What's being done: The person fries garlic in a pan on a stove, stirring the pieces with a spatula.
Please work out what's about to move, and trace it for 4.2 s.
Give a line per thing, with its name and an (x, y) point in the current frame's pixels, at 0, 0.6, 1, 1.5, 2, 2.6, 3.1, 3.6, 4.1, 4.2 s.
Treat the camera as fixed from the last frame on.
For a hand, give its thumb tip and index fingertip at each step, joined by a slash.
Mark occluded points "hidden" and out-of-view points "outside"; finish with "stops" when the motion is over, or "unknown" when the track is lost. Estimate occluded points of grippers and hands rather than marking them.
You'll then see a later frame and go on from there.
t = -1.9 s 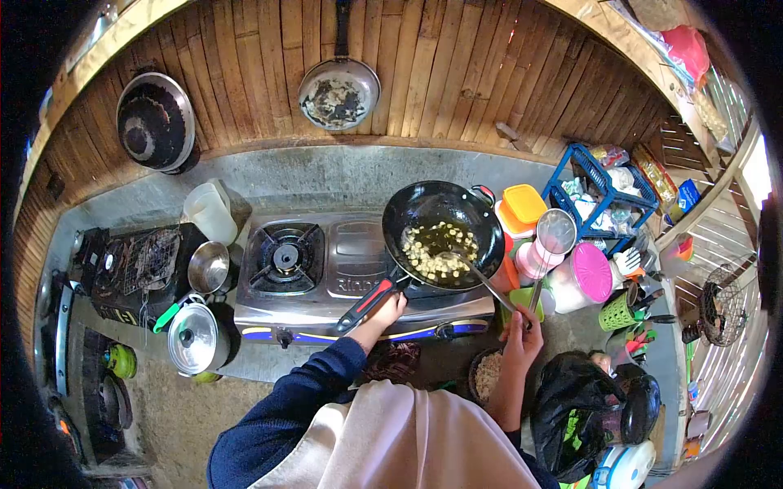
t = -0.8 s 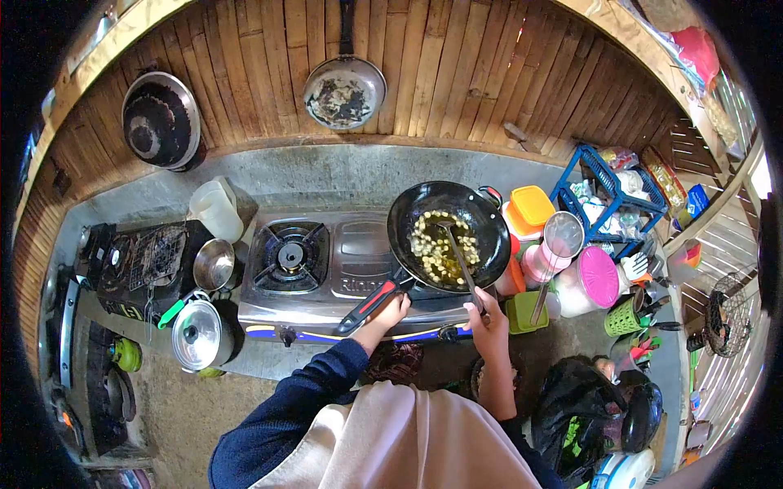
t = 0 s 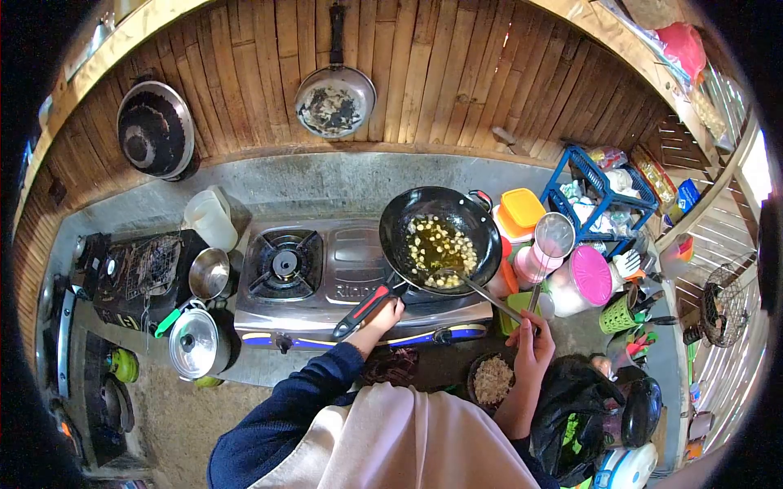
long metal spatula with dark handle: (482, 292) (463, 264) (460, 263) (484, 295) (476, 283) (460, 272) (473, 287) (481, 294) (457, 259) (460, 258)
right hand: (527, 320)/(523, 311) (482, 303)/(484, 291) (479, 310)/(481, 297) (514, 320)/(516, 315) (503, 318)/(505, 309) (466, 312)/(470, 299) (499, 317)/(498, 315) (508, 318)/(510, 317) (481, 293)/(482, 281) (481, 292)/(482, 278)

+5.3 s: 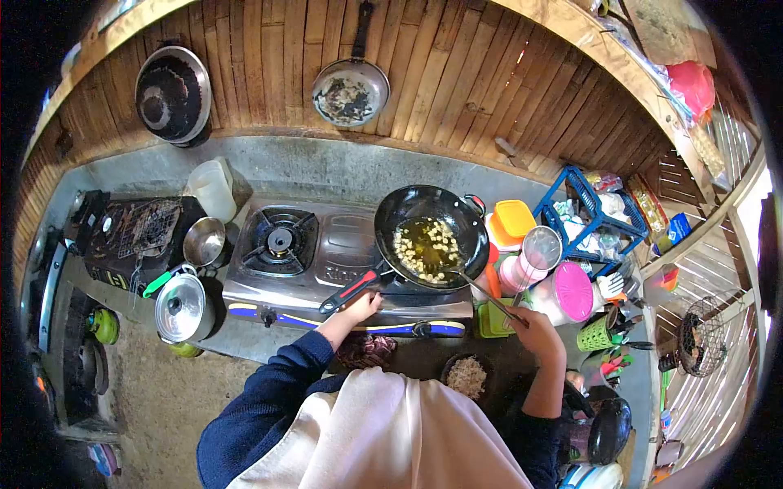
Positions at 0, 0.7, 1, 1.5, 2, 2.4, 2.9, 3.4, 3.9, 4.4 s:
long metal spatula with dark handle: (483, 292) (446, 255) (449, 246) (469, 287) (469, 298) (451, 271) (449, 254) (474, 295) (464, 285) (439, 258)
right hand: (511, 321)/(509, 307) (463, 287)/(465, 274) (464, 275)/(468, 265) (488, 316)/(490, 307) (489, 326)/(490, 318) (471, 304)/(471, 297) (459, 283)/(461, 275) (498, 319)/(500, 312) (488, 315)/(489, 308) (455, 288)/(457, 276)

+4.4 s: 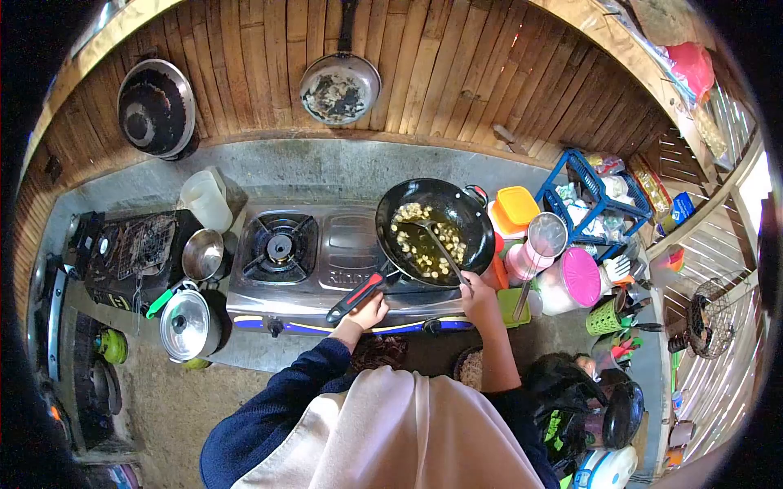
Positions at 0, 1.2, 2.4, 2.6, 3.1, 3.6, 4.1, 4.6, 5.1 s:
long metal spatula with dark handle: (445, 256) (494, 303) (462, 266) (467, 274) (492, 303) (461, 270) (455, 254) (488, 285) (488, 288)
right hand: (464, 285)/(465, 273) (524, 331)/(522, 321) (472, 301)/(476, 285) (483, 307)/(485, 296) (513, 331)/(518, 321) (476, 306)/(480, 290) (469, 285)/(470, 271) (518, 308)/(515, 299) (515, 311)/(512, 303)

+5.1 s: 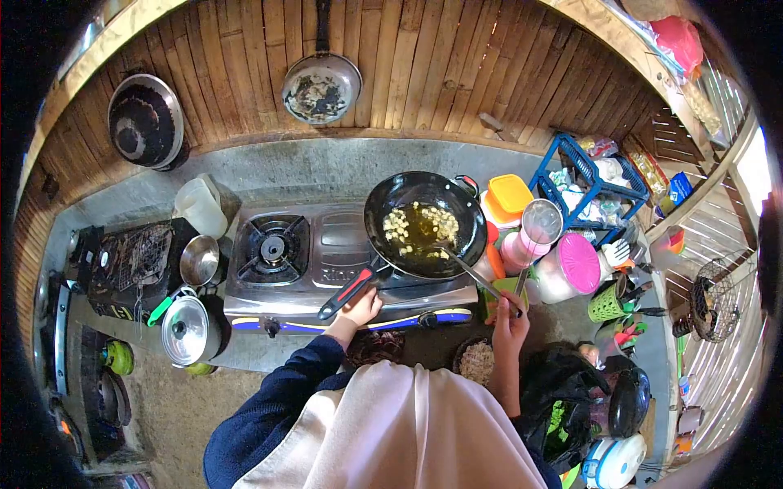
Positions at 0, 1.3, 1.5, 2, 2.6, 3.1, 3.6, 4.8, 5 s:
long metal spatula with dark handle: (477, 278) (461, 271) (474, 282) (472, 268) (455, 255) (479, 272) (482, 278) (465, 265) (476, 273)
right hand: (506, 301)/(504, 293) (487, 298)/(484, 291) (507, 304)/(502, 298) (500, 296)/(501, 288) (462, 288)/(467, 272) (502, 297)/(501, 288) (508, 303)/(508, 295) (488, 297)/(488, 288) (514, 300)/(509, 295)

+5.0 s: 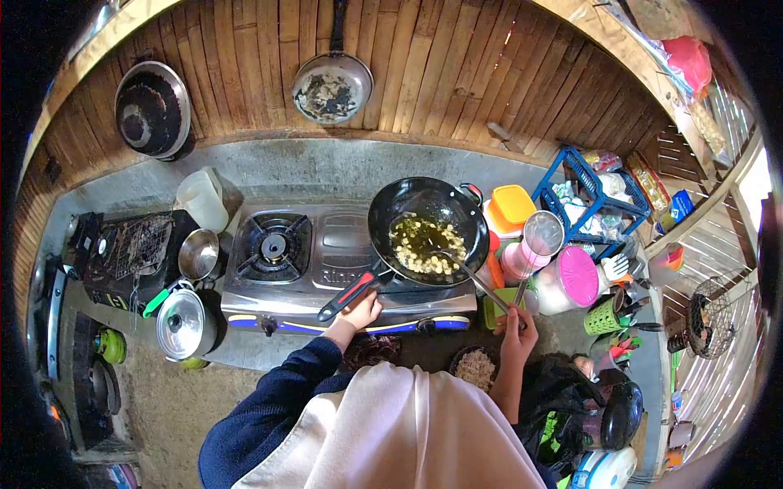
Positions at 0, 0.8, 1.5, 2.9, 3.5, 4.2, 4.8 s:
long metal spatula with dark handle: (478, 282) (464, 258) (459, 263) (452, 254) (478, 288) (458, 279) (455, 262)
right hand: (514, 310)/(510, 305) (489, 294)/(489, 285) (481, 299)/(482, 290) (467, 293)/(469, 281) (508, 314)/(503, 308) (480, 315)/(478, 305) (464, 302)/(469, 284)

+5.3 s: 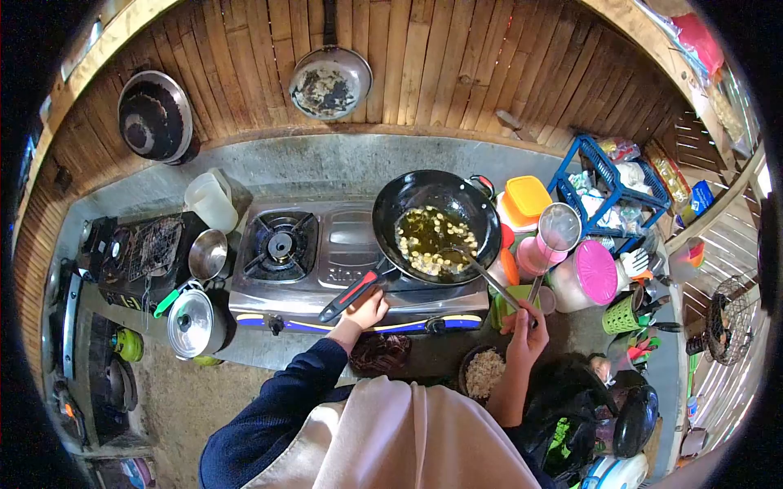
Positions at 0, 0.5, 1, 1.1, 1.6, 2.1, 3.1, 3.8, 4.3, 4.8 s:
long metal spatula with dark handle: (489, 280) (481, 267) (466, 264) (470, 264) (496, 289) (471, 268) (499, 293) (479, 272) (467, 260) (483, 283)
right hand: (520, 310)/(519, 301) (502, 304)/(505, 291) (478, 301)/(481, 285) (485, 302)/(489, 287) (532, 316)/(529, 307) (497, 306)/(496, 293) (535, 320)/(532, 311) (503, 307)/(503, 293) (481, 296)/(485, 281) (520, 310)/(518, 302)

